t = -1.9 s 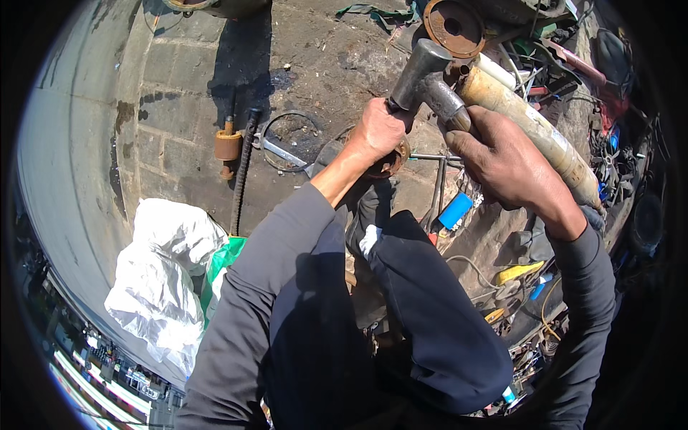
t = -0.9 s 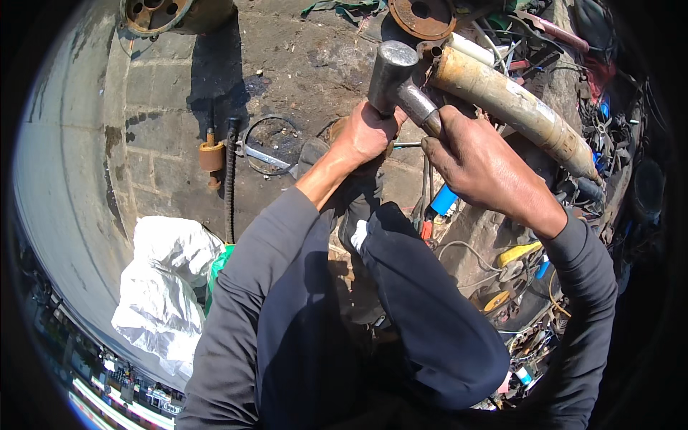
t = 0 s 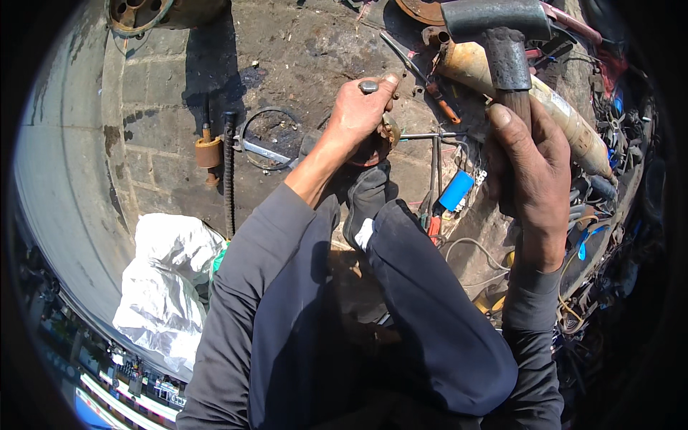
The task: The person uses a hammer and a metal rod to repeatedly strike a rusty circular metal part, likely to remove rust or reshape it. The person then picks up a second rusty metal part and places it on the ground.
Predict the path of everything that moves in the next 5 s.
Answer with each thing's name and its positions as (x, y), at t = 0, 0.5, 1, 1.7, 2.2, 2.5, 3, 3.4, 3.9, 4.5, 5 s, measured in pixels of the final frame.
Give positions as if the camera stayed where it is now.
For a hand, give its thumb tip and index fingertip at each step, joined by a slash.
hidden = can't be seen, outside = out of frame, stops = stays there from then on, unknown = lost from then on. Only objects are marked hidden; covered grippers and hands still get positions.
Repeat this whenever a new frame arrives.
steel-headed hammer with wooden handle: (505, 54) (426, 151) (424, 142) (425, 142) (479, 120) (548, 87) (479, 102) (566, 73) (488, 99) (425, 159) (426, 158)
metal chisel rod: (369, 88) (306, 83) (374, 83) (391, 91) (416, 102) (418, 108) (413, 106) (407, 100) (376, 70) (331, 103) (302, 112)
rusty circular motor stator with copper windings: (373, 141) (373, 141) (373, 141) (373, 141) (373, 141) (373, 141) (373, 141) (373, 141) (373, 141) (374, 126) (363, 133)
left hand: (397, 78)/(390, 108) (302, 22)/(308, 58) (409, 71)/(396, 101) (429, 87)/(409, 114) (443, 104)/(417, 125) (444, 111)/(416, 128) (436, 107)/(412, 124) (427, 107)/(409, 119) (406, 61)/(398, 84) (378, 114)/(380, 90) (350, 119)/(354, 96)
right hand: (497, 106)/(489, 111) (422, 166)/(418, 176) (417, 158)/(414, 167) (419, 160)/(414, 168) (476, 152)/(466, 162) (521, 128)/(525, 140) (481, 151)/(491, 150) (544, 99)/(536, 97) (475, 134)/(471, 146) (419, 173)/(417, 183) (422, 171)/(419, 180)

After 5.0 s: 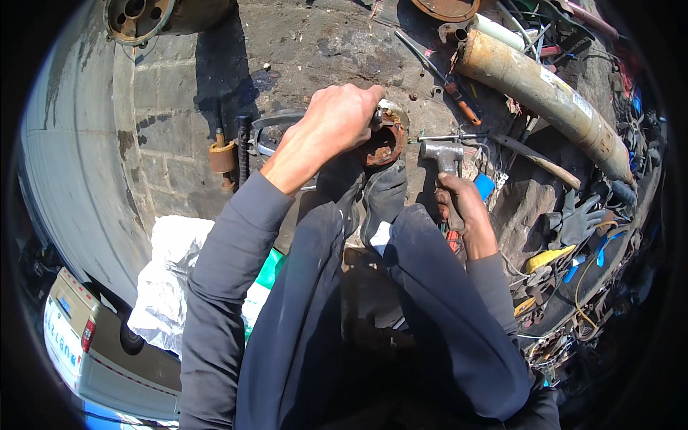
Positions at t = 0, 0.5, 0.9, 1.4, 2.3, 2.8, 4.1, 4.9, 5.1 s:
steel-headed hammer with wooden handle: (446, 161) (446, 159) (446, 158) (447, 159) outside outside (484, 103) (451, 153) (448, 142)
metal chisel rod: (317, 115) (352, 85) (366, 97) (362, 92) (400, 89) (401, 88) (374, 83) (334, 107) (312, 136)
left hand: (367, 122)/(371, 98) (381, 14)/(387, 53) (395, 54)/(392, 78) (390, 58)/(391, 93) (425, 83)/(411, 111) (426, 81)/(411, 111) (395, 32)/(388, 64) (373, 121)/(372, 98) (358, 141)/(348, 119)
right hand: (442, 175)/(439, 185) (445, 175)/(442, 185) (444, 176)/(443, 185) (444, 176)/(442, 184) (562, 74)/(548, 48) (560, 37)/(538, 22) (475, 137)/(470, 146) (445, 168)/(444, 181) (435, 160)/(435, 173)

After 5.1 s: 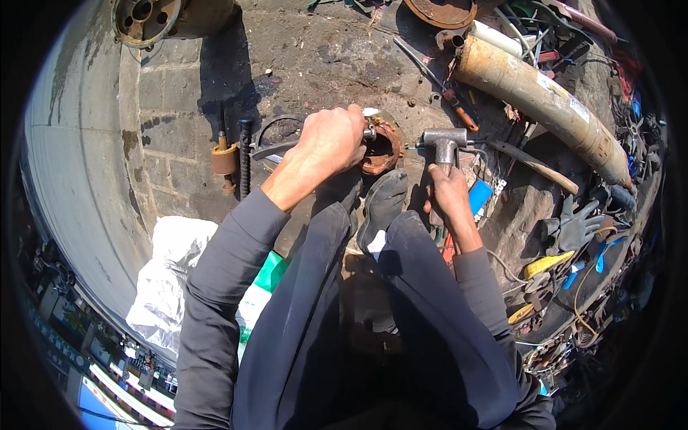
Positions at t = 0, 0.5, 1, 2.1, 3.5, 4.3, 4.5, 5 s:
steel-headed hammer with wooden handle: (445, 148) (451, 147) (451, 146) (451, 144) hidden outside (414, 58) (476, 114)
metal chisel rod: (312, 141) (358, 82) (338, 103) (348, 85) (388, 89) (394, 96) (391, 92) (357, 110)
left hand: (356, 146)/(347, 124) (378, 78)/(352, 88) (338, 51)/(358, 91) (370, 61)/(374, 100) (409, 77)/(406, 108) (417, 85)/(409, 110) (415, 83)/(411, 106) (352, 47)/(361, 81)
right hand: (432, 165)/(432, 179) (450, 162)/(448, 175) (450, 164)/(450, 174) (450, 158)/(450, 171) (473, 5)/outside (462, 50)/(472, 39) (449, 116)/(471, 104) (466, 151)/(466, 163)

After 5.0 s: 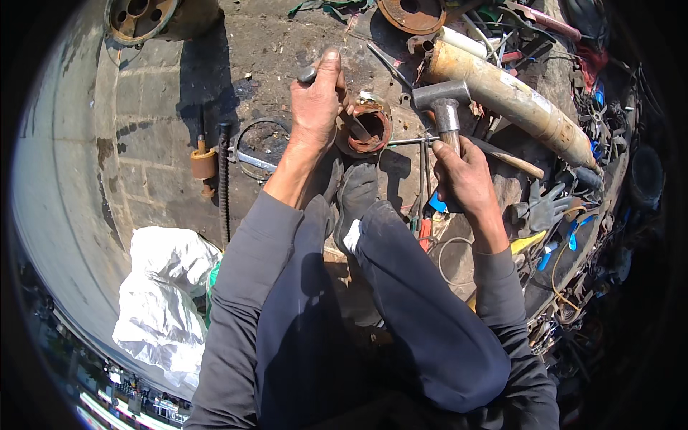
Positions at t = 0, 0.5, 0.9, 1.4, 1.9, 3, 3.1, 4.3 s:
steel-headed hammer with wooden handle: (445, 111) (421, 167) (422, 165) (421, 167) (422, 166) (422, 167) (422, 168) hidden
metal chisel rod: (339, 110) (364, 85) (321, 119) (334, 95) (342, 87) (356, 93) (357, 94) (389, 96)
left hand: (335, 52)/(342, 82) (373, 96)/(365, 79) (349, 125)/(353, 102) (361, 91)/(339, 99) (373, 67)/(367, 104) (392, 78)/(380, 114) (393, 79)/(380, 116) (416, 97)/(394, 121)
right hand: (438, 144)/(438, 155) (416, 179)/(415, 187) (417, 173)/(416, 178) (415, 180)/(414, 188) (419, 181)/(416, 188) (421, 182)/(420, 190) (421, 182)/(420, 190) (543, 57)/(519, 17)

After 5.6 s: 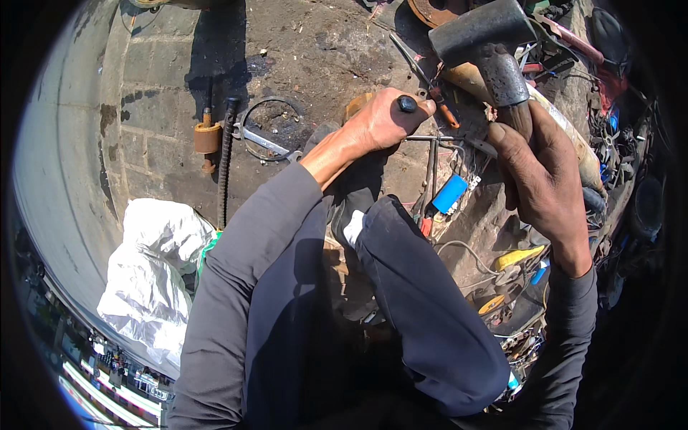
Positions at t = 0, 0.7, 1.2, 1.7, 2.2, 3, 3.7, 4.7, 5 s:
steel-headed hammer with wooden handle: (499, 70) (423, 145) (423, 141) (424, 142) (425, 141) (426, 141) (417, 88) (405, 109) (409, 114)
metal chisel rod: (406, 104) (326, 51) (322, 97) (313, 114) (372, 69) (363, 68) (358, 85) (323, 122) (328, 122)
rusty circular motor stator with copper windings: (363, 115) (363, 115) (375, 120) (380, 131) (375, 127) stops
left hand: (433, 105)/(412, 124) (379, 27)/(368, 34) (369, 106)/(367, 78) (361, 126)/(359, 96) (390, 73)/(364, 70) (392, 45)/(392, 86) (378, 43)/(383, 81) (356, 117)/(361, 102) (359, 123)/(368, 100)
right hand: (499, 133)/(500, 130) (415, 159)/(411, 169) (418, 154)/(416, 163) (421, 154)/(419, 162) (422, 157)/(422, 168) (425, 158)/(424, 169) (417, 113)/(422, 125) (397, 128)/(399, 138) (399, 135)/(400, 145)

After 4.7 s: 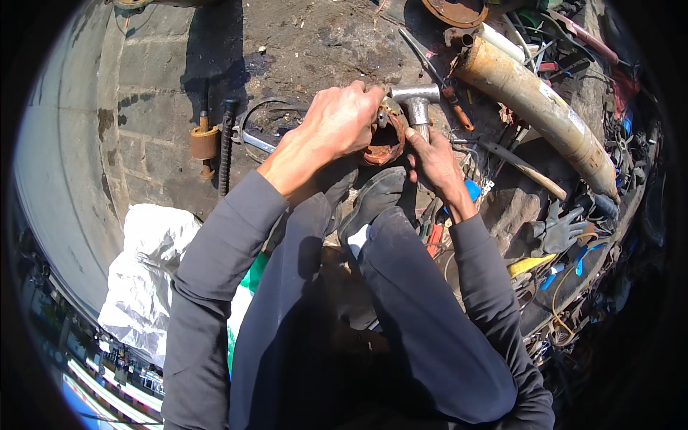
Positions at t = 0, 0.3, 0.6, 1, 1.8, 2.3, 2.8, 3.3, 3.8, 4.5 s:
steel-headed hammer with wooden handle: (417, 110) (420, 116) (433, 123) (441, 146) (441, 144) (442, 145) (653, 138) hidden hidden (518, 115)
metal chisel rod: (328, 125) (333, 125) (351, 76) (381, 66) (379, 80) (402, 98) (423, 101) (424, 102) (423, 101) (408, 97)
rusty circular motor stator with copper windings: (383, 137) (385, 137) (396, 123) stops
left hand: (364, 120)/(369, 102) (367, 125)/(377, 101) (392, 77)/(372, 78) (434, 48)/(417, 87) (422, 64)/(408, 99) (438, 86)/(422, 118) (449, 98)/(425, 122) (447, 98)/(425, 120) (445, 101)/(422, 122) (436, 99)/(418, 123)
right hand: (408, 131)/(410, 141) (410, 139)/(411, 149) (423, 149)/(425, 160) (435, 165)/(435, 176) (436, 166)/(436, 176) (437, 165)/(437, 175) (644, 157)/(629, 123) (663, 159)/(630, 81) (640, 105)/(620, 65) (498, 154)/(490, 160)

